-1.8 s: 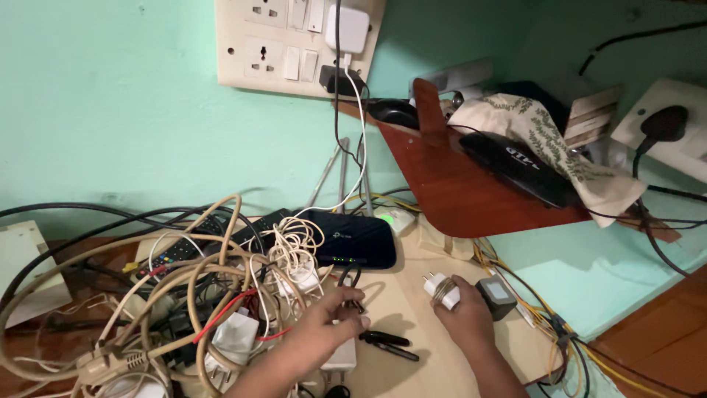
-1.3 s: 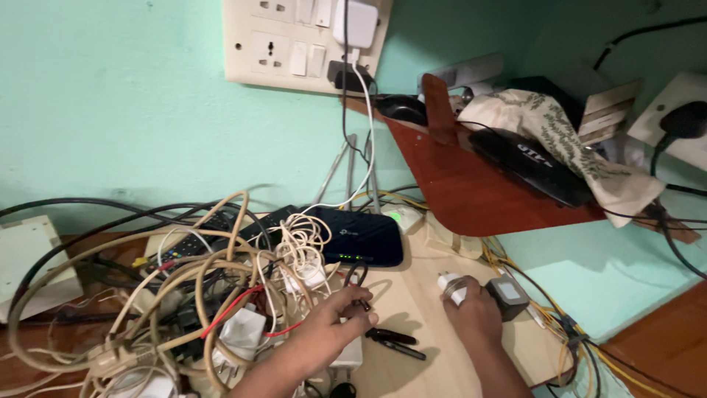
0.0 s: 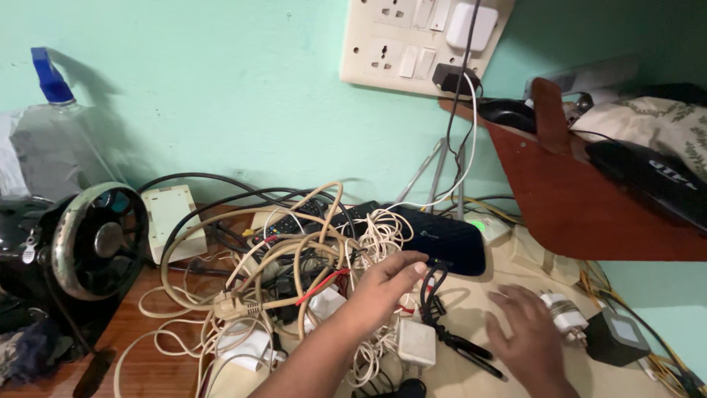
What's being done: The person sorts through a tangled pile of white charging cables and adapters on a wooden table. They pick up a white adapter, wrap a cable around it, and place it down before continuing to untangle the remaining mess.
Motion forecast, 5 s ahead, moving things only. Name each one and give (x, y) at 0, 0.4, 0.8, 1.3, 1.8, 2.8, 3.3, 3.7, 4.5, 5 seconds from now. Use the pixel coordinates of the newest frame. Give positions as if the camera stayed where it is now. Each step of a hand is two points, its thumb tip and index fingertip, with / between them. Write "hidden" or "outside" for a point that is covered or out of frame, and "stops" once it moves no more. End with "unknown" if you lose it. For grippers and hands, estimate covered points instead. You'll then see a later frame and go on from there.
bundled black cable: (443, 331) (436, 323) (431, 311) (440, 312) (440, 313) (446, 331) stops
black rectangular adapter with cord: (402, 391) (402, 391) (402, 391) (402, 391) (402, 391) outside (410, 397) (423, 385) (498, 331) (542, 385)
left hand: (419, 268)/(426, 259) (422, 278)/(422, 258) (418, 271)/(420, 255) (405, 330)/(405, 296) (372, 382)/(363, 342) outside/(390, 379) outside/(367, 386) (370, 397)/(367, 383) (359, 380)/(370, 351) (350, 367)/(356, 326)
right hand: (490, 317)/(495, 296) (451, 292)/(448, 273) (444, 300)/(443, 288) (453, 302)/(451, 289) (454, 303)/(453, 292) (416, 395)/(409, 373) outside/(419, 382) outside/(434, 373) (510, 350)/(499, 311) (572, 395)/(531, 357)

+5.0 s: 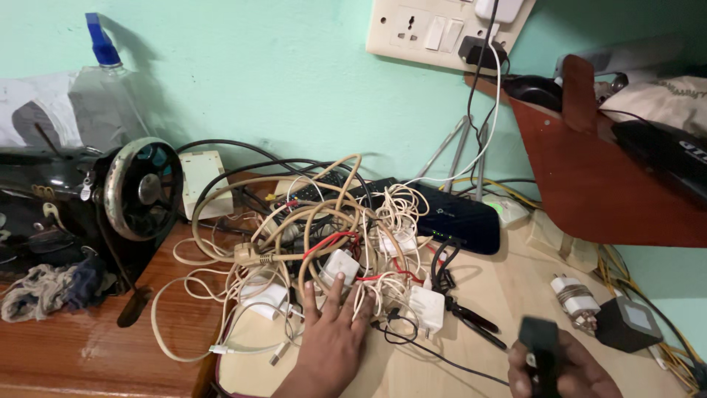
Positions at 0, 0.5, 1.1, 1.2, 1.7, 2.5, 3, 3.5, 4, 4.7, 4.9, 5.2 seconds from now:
black rectangular adapter with cord: (539, 354) (574, 389) (538, 396) (549, 394) (600, 387) (596, 377) (628, 342) (582, 342) (528, 337) (447, 341) (442, 344) (442, 333)
left hand: (360, 330)/(367, 294) (361, 328)/(368, 294) (357, 313)/(366, 282) (355, 310)/(365, 277) (362, 312)/(364, 282) (409, 390)/(415, 339) (441, 371)/(438, 362) (426, 292)/(433, 303) (441, 261)/(442, 276) (457, 306)/(455, 301) (455, 301)/(454, 303) (452, 290)/(450, 294)
right hand: (568, 367)/(532, 333) (578, 389)/(539, 372) (523, 386)/(516, 372) (522, 390)/(514, 378) (581, 385)/(570, 384) outside/(573, 368) (613, 383)/(597, 330) (570, 363)/(565, 332) (527, 347)/(533, 314) (481, 352)/(467, 322) (478, 352)/(461, 323) (464, 347)/(451, 319)

